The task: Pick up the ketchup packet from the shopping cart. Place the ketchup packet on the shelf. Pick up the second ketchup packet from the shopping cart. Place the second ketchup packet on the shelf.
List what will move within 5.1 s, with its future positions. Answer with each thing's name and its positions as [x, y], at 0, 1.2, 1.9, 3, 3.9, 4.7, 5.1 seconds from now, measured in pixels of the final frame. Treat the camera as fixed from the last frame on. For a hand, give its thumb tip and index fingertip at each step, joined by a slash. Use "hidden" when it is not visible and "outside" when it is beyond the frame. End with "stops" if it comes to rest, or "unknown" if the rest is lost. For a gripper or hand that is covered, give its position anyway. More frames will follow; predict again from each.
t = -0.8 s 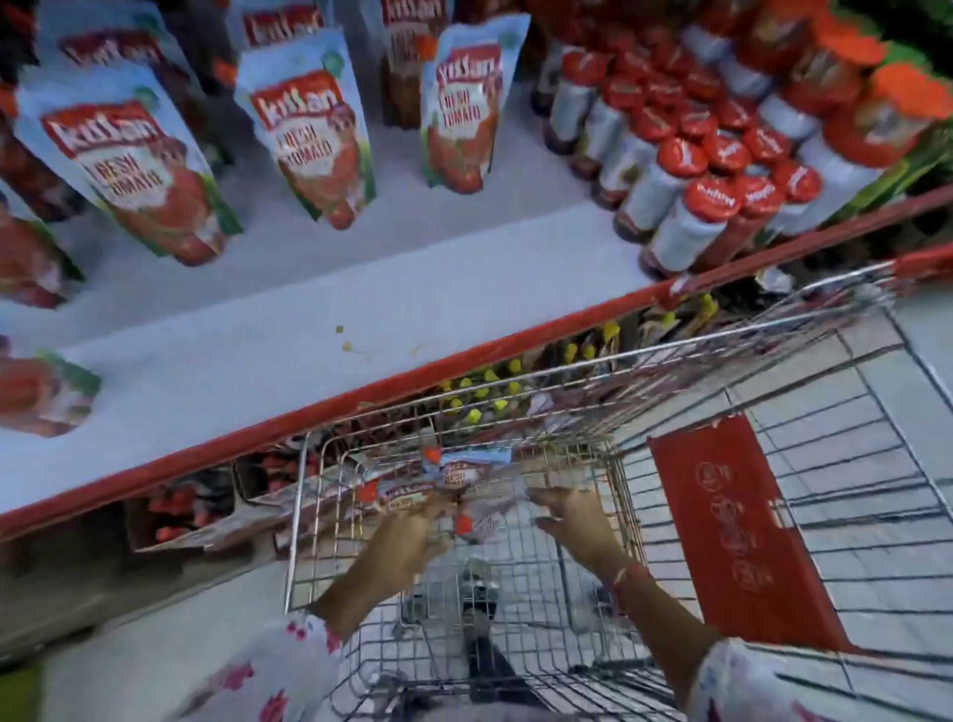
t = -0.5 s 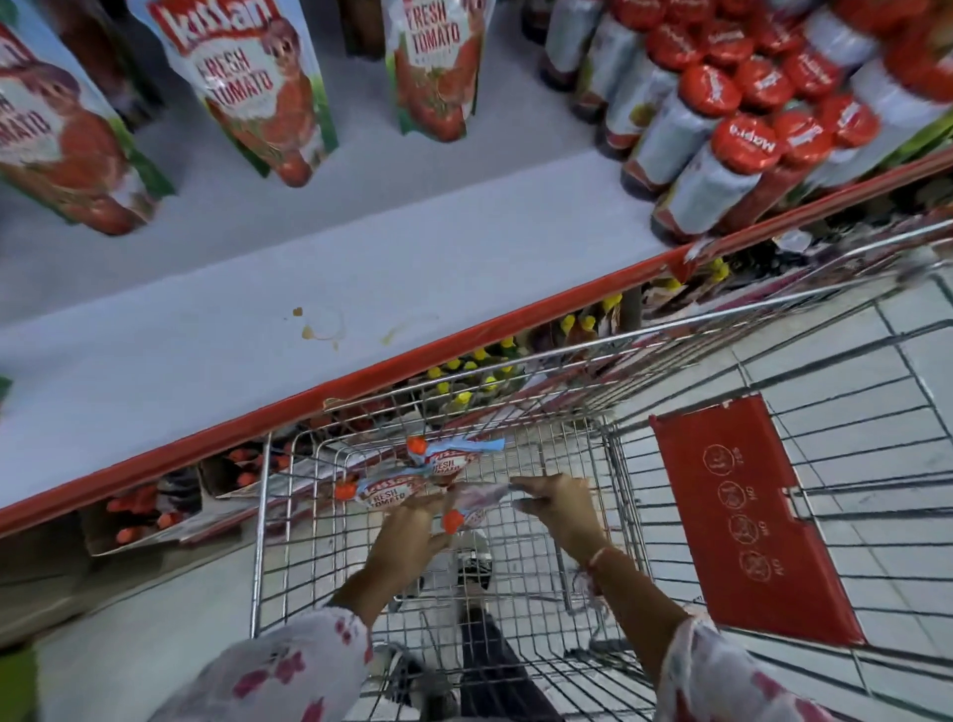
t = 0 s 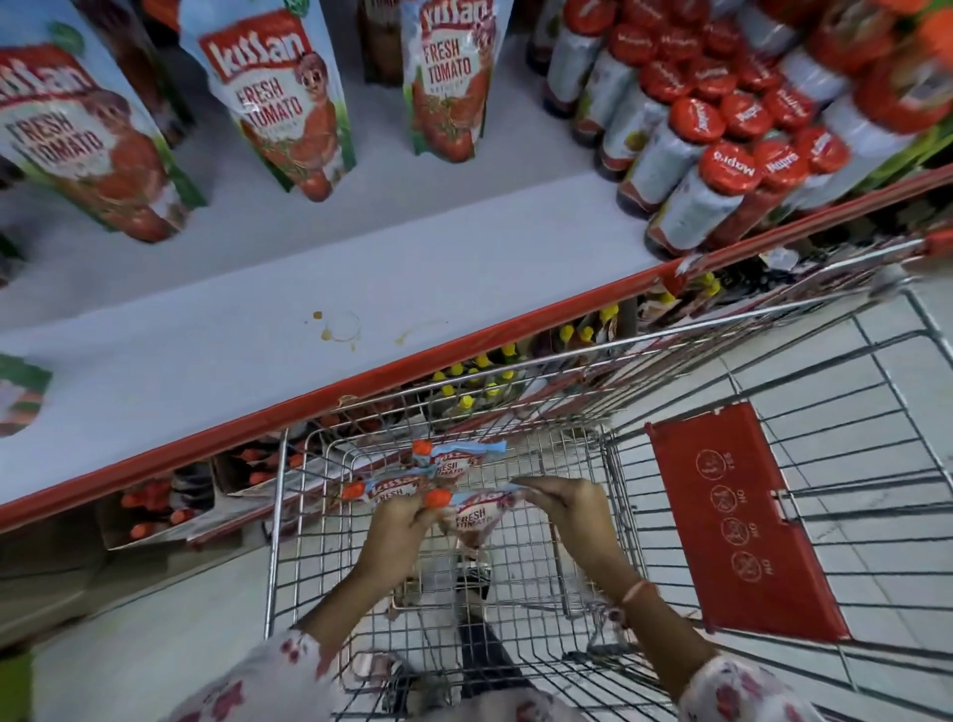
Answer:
Kissan ketchup pouch: [475, 514] [153, 281] [129, 275] [123, 270] stops
Kissan ketchup pouch: [392, 488] [392, 488] [392, 488] [397, 488] [417, 503] [415, 317] [371, 200]
left hand: [450, 507]/[459, 502] [35, 233]/[38, 219] [7, 251]/[29, 244] [387, 502]/[341, 453] [382, 499]/[377, 485] [335, 286]/[327, 286] [290, 145]/[289, 135]
right hand: [522, 495]/[520, 480] [215, 207]/[219, 191] [175, 200]/[180, 184] [431, 489]/[434, 468] [453, 493]/[449, 485] [481, 244]/[477, 252] [428, 114]/[423, 120]

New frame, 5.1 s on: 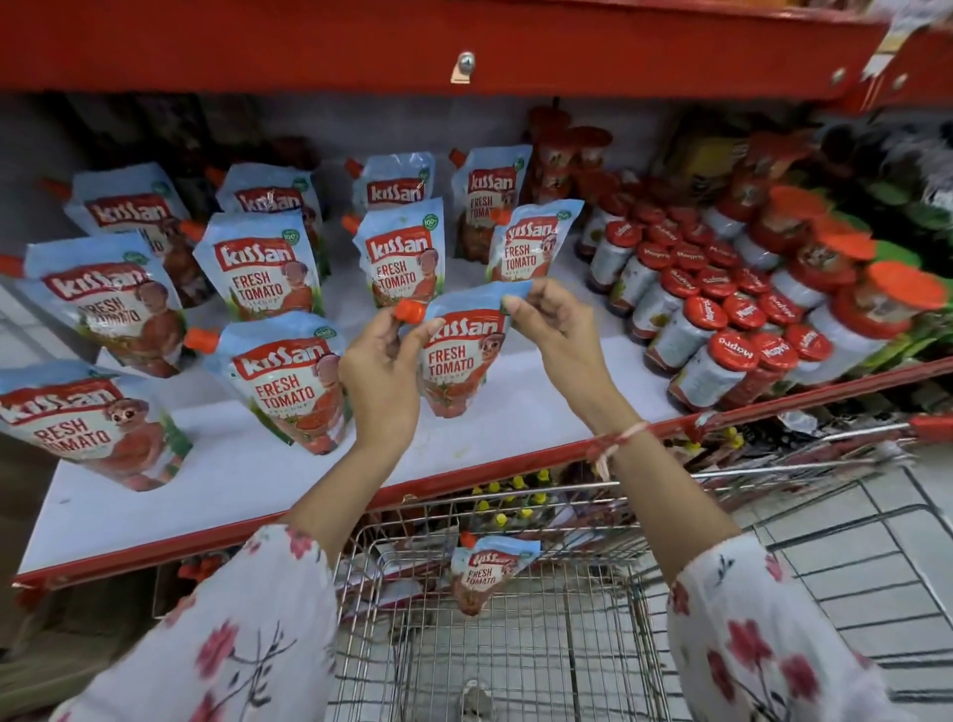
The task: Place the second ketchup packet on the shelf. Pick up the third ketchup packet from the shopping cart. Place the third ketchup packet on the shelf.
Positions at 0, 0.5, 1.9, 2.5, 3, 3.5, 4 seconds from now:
Kissan ketchup pouch: [487, 570] [487, 570] [490, 563] [479, 582] [525, 555] [608, 376] [581, 324]
left hand: [425, 317]/[423, 310] [420, 323]/[413, 309] [460, 521]/[450, 548] [456, 577]/[446, 547] [498, 556]/[492, 531] [581, 370]/[571, 365] [559, 313]/[550, 322]
right hand: [512, 303]/[506, 304] [495, 305]/[489, 300] [521, 571]/[528, 556] [507, 592]/[519, 602] [572, 538]/[569, 543] [668, 328]/[659, 320] [628, 287]/[622, 280]

